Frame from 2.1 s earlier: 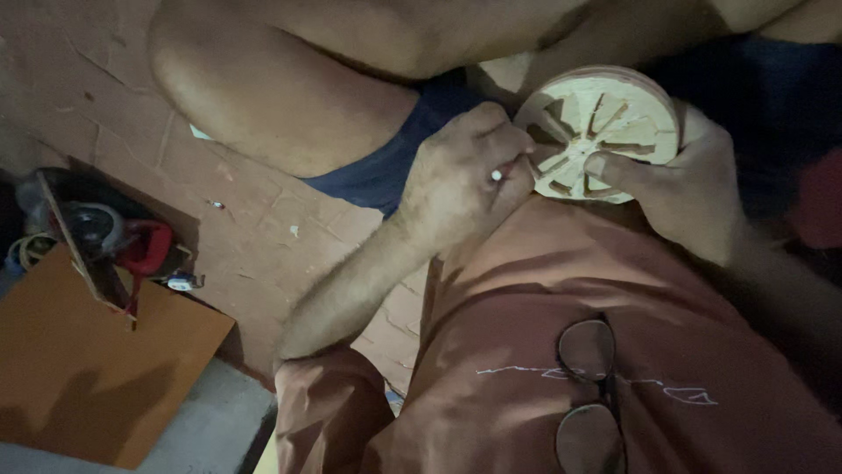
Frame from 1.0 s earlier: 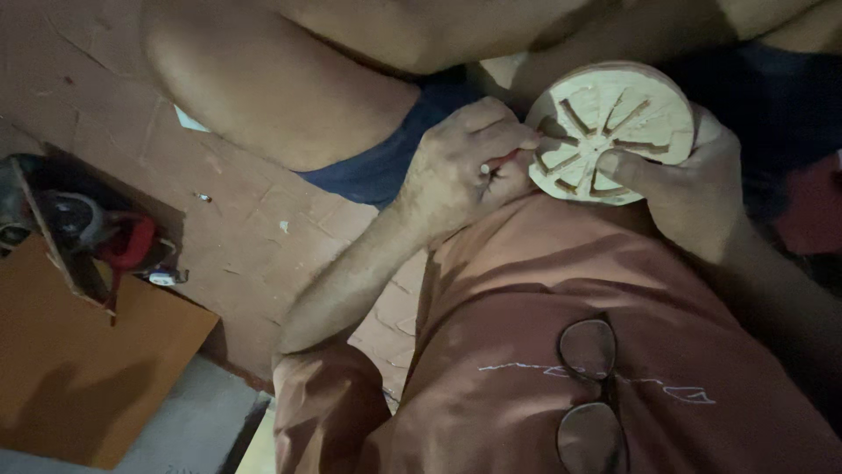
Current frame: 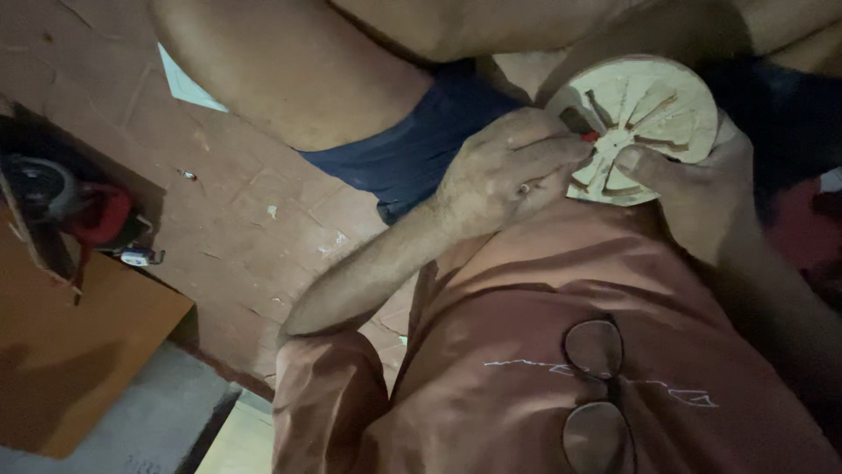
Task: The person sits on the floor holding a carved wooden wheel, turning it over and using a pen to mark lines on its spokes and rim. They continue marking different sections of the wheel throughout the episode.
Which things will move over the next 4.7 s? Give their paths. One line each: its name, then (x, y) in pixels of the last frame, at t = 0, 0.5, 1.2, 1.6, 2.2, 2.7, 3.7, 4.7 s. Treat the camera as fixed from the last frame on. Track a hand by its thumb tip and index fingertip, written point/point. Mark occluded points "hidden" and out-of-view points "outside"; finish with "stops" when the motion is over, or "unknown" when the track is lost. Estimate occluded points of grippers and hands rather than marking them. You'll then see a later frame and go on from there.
red pen: (559, 161) (534, 144) (566, 178) (568, 169) (585, 174) (561, 177) (564, 178) (550, 184)
left hand: (566, 160)/(583, 151) (549, 151)/(564, 135) (559, 181)/(577, 174) (546, 204)/(550, 194) (575, 195)/(593, 175) (572, 174)/(578, 165) (573, 178)/(587, 166) (554, 179)/(565, 173)

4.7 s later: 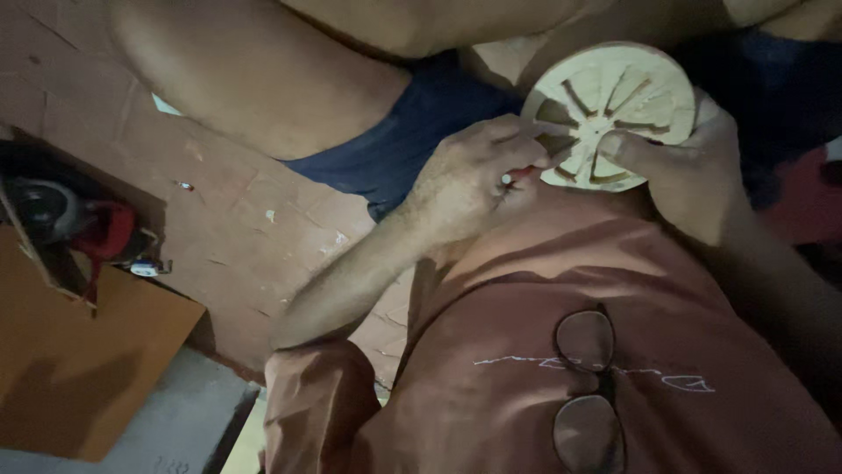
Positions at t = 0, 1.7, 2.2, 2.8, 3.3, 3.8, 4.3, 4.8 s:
carved wooden wheel: (608, 117) (607, 93) (599, 53) (591, 7) (626, 38) (609, 64) (602, 84) (592, 109)
red pen: (525, 172) hidden (166, 216) (166, 216) hidden hidden hidden hidden
blue patterned pen with black cap: hidden hidden (273, 342) (208, 351) (353, 74) (373, 116) (336, 216) (283, 363)
left hand: (535, 165)/(544, 159) (197, 120)/(185, 104) (228, 354)/(231, 341) (148, 290)/(167, 254) (400, 110)/(403, 57) (435, 154)/(408, 91) (195, 269)/(120, 235) (355, 281)/(329, 267)

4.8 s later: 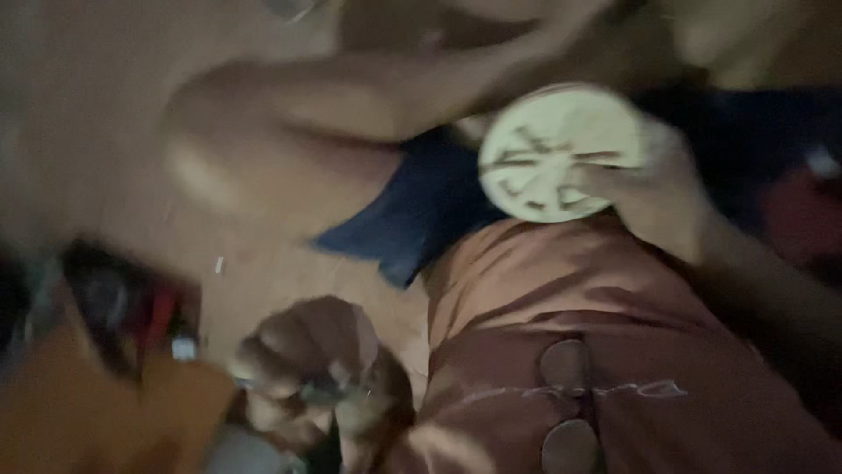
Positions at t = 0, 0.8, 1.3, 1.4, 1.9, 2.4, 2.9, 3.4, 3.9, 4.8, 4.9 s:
carved wooden wheel: (562, 153) (581, 155) (583, 158) (585, 158) (580, 160) (580, 157) (576, 155) (571, 155) (576, 148) (593, 138) (593, 139)
blue patterned pen with black cap: (309, 391) (496, 243) (494, 246) (499, 240) (509, 247) (518, 245) (514, 243) (508, 243) (515, 236) (529, 224) (527, 223)
left hand: (366, 321)/(342, 312) (516, 230)/(508, 220) (504, 233)/(504, 224) (509, 229)/(507, 221) (520, 228)/(521, 223) (545, 235)/(529, 220) (530, 243)/(525, 215) (520, 253)/(514, 221) (523, 241)/(523, 214) (532, 210)/(532, 202) (532, 211)/(528, 203)
right hand: (578, 171)/(582, 114) (586, 177)/(586, 133) (588, 178)/(598, 132) (590, 179)/(596, 136) (586, 178)/(590, 136) (585, 176)/(591, 133) (581, 173)/(581, 136) (575, 175)/(582, 138) (582, 168)/(582, 134) (596, 158)/(592, 115) (596, 161)/(596, 112)

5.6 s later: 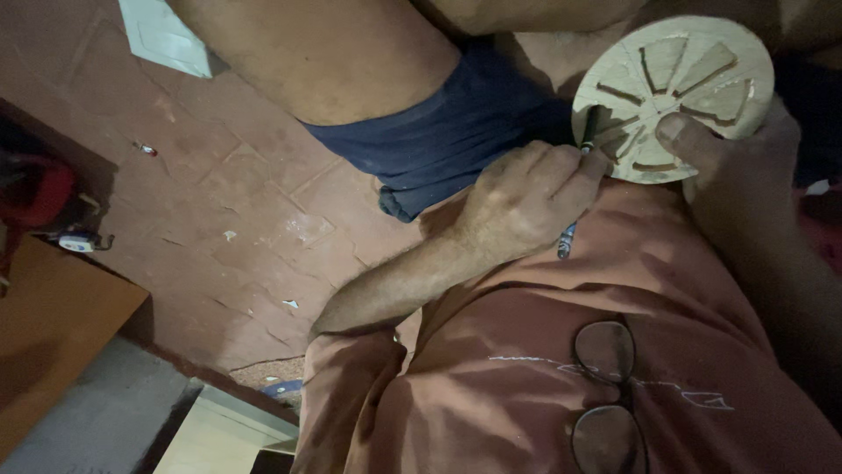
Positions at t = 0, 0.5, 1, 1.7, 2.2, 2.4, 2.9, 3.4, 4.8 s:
carved wooden wheel: (672, 99) (672, 99) (673, 100) (673, 100) (667, 103) (668, 106) (669, 106) (642, 114) (645, 100)
blue patterned pen with black cap: (579, 182) (583, 181) (591, 183) (583, 193) (557, 176) (540, 182) (558, 167) (550, 176) (512, 170)
left hand: (589, 170)/(594, 154) (595, 176)/(596, 151) (597, 176)/(612, 156) (588, 177)/(600, 159) (558, 178)/(577, 147) (553, 174)/(563, 156) (579, 159)/(587, 146) (562, 171)/(569, 155) (533, 170)/(537, 155)
right hand: (669, 123)/(676, 75) (665, 125)/(670, 81) (671, 127)/(677, 70) (663, 123)/(673, 71) (662, 126)/(662, 85) (661, 132)/(674, 86) (662, 134)/(671, 91) (633, 139)/(646, 103) (649, 124)/(650, 78)

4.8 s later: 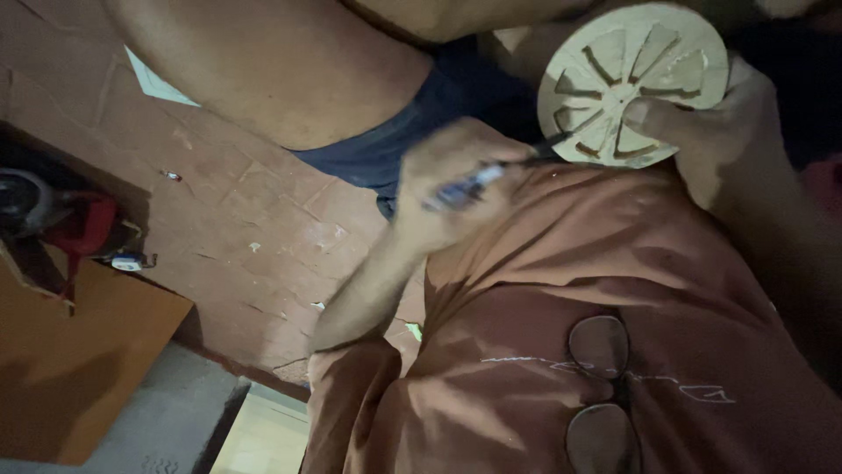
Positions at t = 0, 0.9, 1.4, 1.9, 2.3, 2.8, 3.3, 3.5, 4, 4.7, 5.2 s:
carved wooden wheel: (633, 86) (646, 74) (659, 74) (652, 77) (636, 89) (642, 88) (648, 87) (636, 92) (614, 89) (594, 91) (580, 88)
blue patterned pen with black cap: (497, 171) (577, 177) (571, 189) (570, 181) (566, 152) (573, 139) (568, 188) (563, 176) (577, 144) (576, 168) (583, 158)
left hand: (519, 170)/(521, 155) (583, 174)/(597, 150) (585, 182)/(593, 161) (585, 171)/(597, 146) (575, 153)/(576, 145) (589, 140)/(591, 133) (579, 183)/(584, 169) (581, 174)/(580, 168) (575, 163)/(580, 141) (563, 176)/(577, 159) (566, 148)/(577, 137)
right hand: (638, 111)/(638, 61) (649, 96)/(648, 45) (659, 99)/(656, 51) (656, 100)/(656, 47) (633, 116)/(632, 78) (631, 114)/(635, 85) (649, 118)/(643, 83) (639, 117)/(637, 78) (617, 114)/(621, 78) (595, 106)/(605, 72) (588, 112)/(589, 81)

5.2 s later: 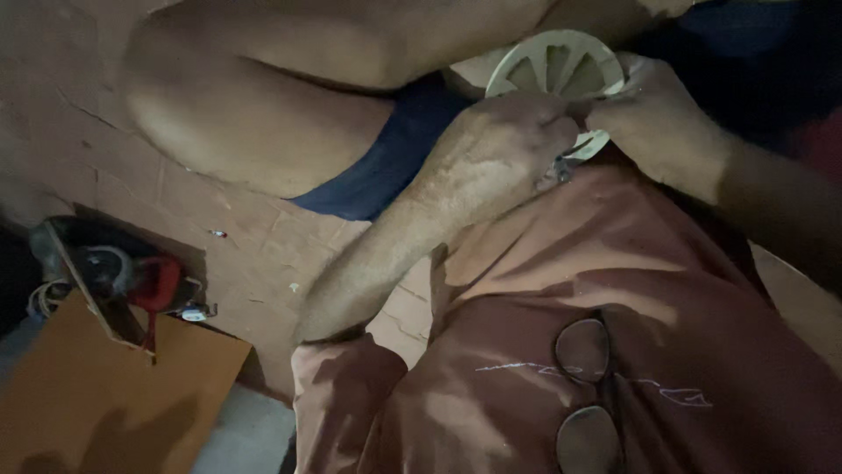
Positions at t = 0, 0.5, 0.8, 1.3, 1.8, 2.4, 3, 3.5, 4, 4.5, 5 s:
carved wooden wheel: (555, 92) (550, 96) (552, 92) (551, 57) (549, 52) (551, 111) (572, 92) (577, 94) (573, 98) stops
blue patterned pen with black cap: (566, 159) (541, 179) (517, 175) (411, 80) (439, 76) (477, 61) (401, 85) (504, 180) (516, 185) (506, 187) (503, 187)
left hand: (546, 153)/(555, 140) (528, 177)/(543, 165) (513, 185)/(524, 165) (464, 90)/(430, 44) (514, 71)/(505, 31) (529, 119)/(529, 61) (378, 97)/(407, 47) (513, 168)/(517, 150) (521, 177)/(524, 154) (511, 185)/(514, 156) (507, 186)/(506, 157)
right hand: (567, 114)/(565, 84) (556, 113)/(563, 84) (560, 107)/(562, 72) (555, 76)/(553, 34) (560, 80)/(557, 34) (565, 120)/(562, 87) (586, 94)/(574, 83) (588, 98)/(581, 77) (583, 111)/(580, 86) (579, 111)/(579, 74) (572, 112)/(575, 78)

